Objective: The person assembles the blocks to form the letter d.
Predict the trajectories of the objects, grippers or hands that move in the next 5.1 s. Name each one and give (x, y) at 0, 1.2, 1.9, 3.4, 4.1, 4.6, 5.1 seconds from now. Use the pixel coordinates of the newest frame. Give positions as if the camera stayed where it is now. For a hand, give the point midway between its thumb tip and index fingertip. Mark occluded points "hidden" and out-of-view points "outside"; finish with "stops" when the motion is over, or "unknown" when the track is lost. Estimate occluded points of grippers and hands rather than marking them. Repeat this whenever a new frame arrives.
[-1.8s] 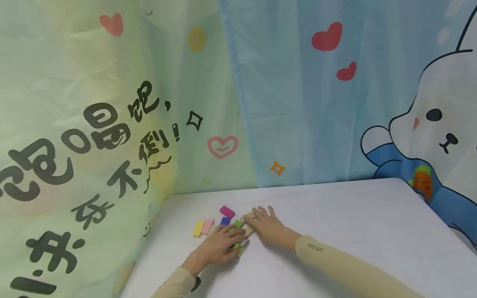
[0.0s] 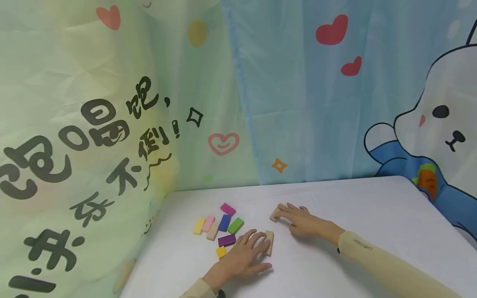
plain wooden block: (278, 213) (291, 220) (294, 220) (299, 227) stops
plain wooden block: (268, 243) (295, 244) (297, 244) (305, 251) stops
left hand: (276, 249) (303, 253) (307, 252) (312, 258) (313, 260) (311, 259) (267, 232)
right hand: (288, 219) (303, 228) (305, 222) (307, 239) stops

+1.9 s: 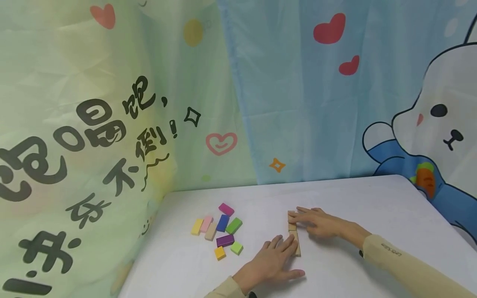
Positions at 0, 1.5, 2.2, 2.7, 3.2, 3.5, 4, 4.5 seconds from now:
plain wooden block: (292, 220) (297, 227) stops
plain wooden block: (296, 243) (303, 251) stops
magenta block: (226, 209) (226, 209) (226, 209) (226, 209) (226, 209) (226, 209) (240, 204) (281, 207)
left hand: (305, 252) (310, 258) (311, 260) (309, 259) (265, 232) (238, 214) (247, 208) (281, 212)
right hand: (303, 222) (305, 239) stops

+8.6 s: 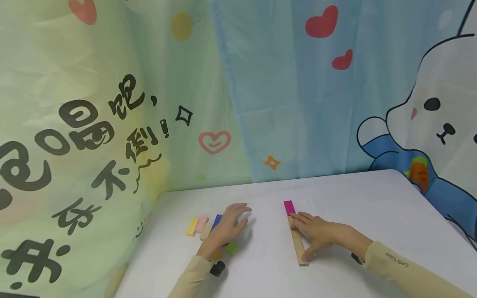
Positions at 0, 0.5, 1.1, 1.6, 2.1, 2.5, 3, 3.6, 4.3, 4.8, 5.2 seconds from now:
long green block: (229, 225) (229, 225) (229, 225) (238, 218) (266, 200) (278, 195) (286, 195) stops
left hand: (255, 213) (254, 214) (227, 221) (241, 227) (271, 208) (280, 201) (288, 201) (288, 202) (288, 200) (255, 209) (225, 225)

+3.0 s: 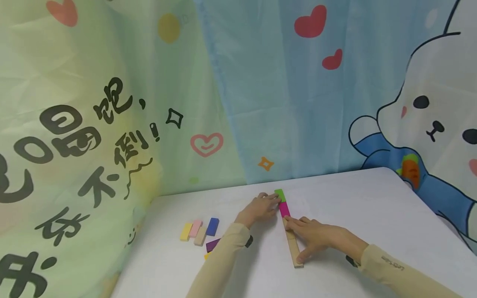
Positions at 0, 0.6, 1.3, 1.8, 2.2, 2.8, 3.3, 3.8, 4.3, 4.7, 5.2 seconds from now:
blue block: (212, 226) (212, 226) (212, 226) (212, 226) (213, 225) (247, 224) (271, 218) (275, 217) stops
left hand: (282, 202) (282, 203) (283, 201) (249, 211) (219, 228) (248, 227) (274, 225) (279, 225) stops

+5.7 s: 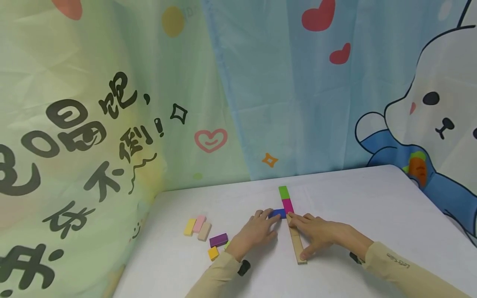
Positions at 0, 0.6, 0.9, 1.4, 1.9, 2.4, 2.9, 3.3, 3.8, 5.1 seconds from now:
light pink block: (199, 223) (200, 221) (200, 220) (220, 211) (254, 215) (261, 218) stops
left hand: (283, 221) (221, 207) (206, 229) (230, 218) (258, 224) (267, 226) stops

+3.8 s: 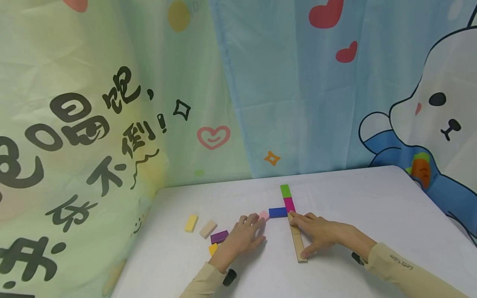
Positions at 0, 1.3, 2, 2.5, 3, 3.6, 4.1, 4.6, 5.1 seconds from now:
dark purple block: (219, 237) (219, 237) (222, 236) (229, 229) (243, 231) (251, 234) stops
left hand: (270, 225) (271, 225) (232, 228) (234, 236) (250, 242) (256, 246) stops

